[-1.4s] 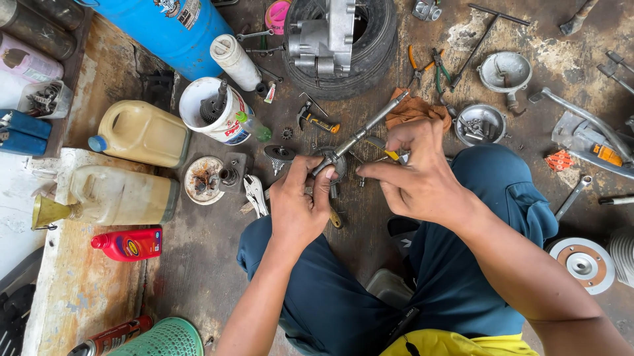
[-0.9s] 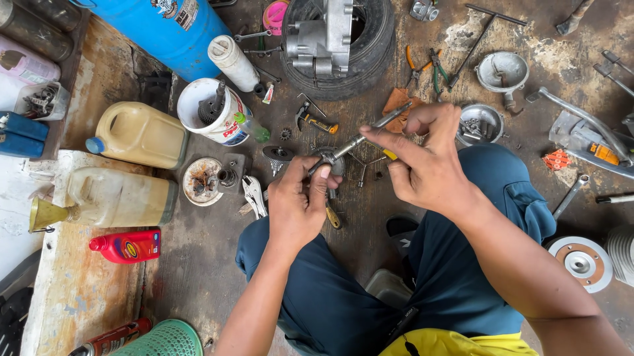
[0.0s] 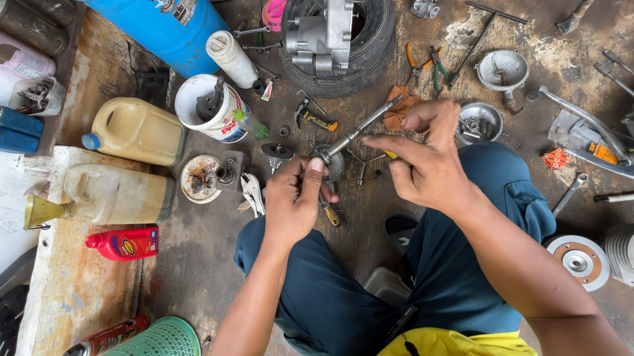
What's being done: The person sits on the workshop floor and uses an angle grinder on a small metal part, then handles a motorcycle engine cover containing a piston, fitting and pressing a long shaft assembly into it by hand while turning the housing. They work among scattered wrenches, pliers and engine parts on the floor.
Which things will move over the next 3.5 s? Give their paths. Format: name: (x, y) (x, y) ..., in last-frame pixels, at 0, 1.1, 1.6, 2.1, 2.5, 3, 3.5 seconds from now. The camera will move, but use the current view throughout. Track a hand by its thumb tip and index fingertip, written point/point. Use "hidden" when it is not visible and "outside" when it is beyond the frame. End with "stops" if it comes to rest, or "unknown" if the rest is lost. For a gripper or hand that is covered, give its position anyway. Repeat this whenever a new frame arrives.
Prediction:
left hand: (318, 161)/(324, 176) (321, 161)/(329, 180) (322, 163)/(327, 187) (320, 163)/(323, 189) (316, 162)/(321, 189) (316, 164)/(320, 191) (311, 163)/(315, 190)
right hand: (397, 160)/(373, 141) (380, 170)/(351, 157) (376, 171)/(351, 167) (376, 170)/(345, 160) (374, 174)/(353, 168) (386, 158)/(364, 154) (381, 161)/(353, 151)

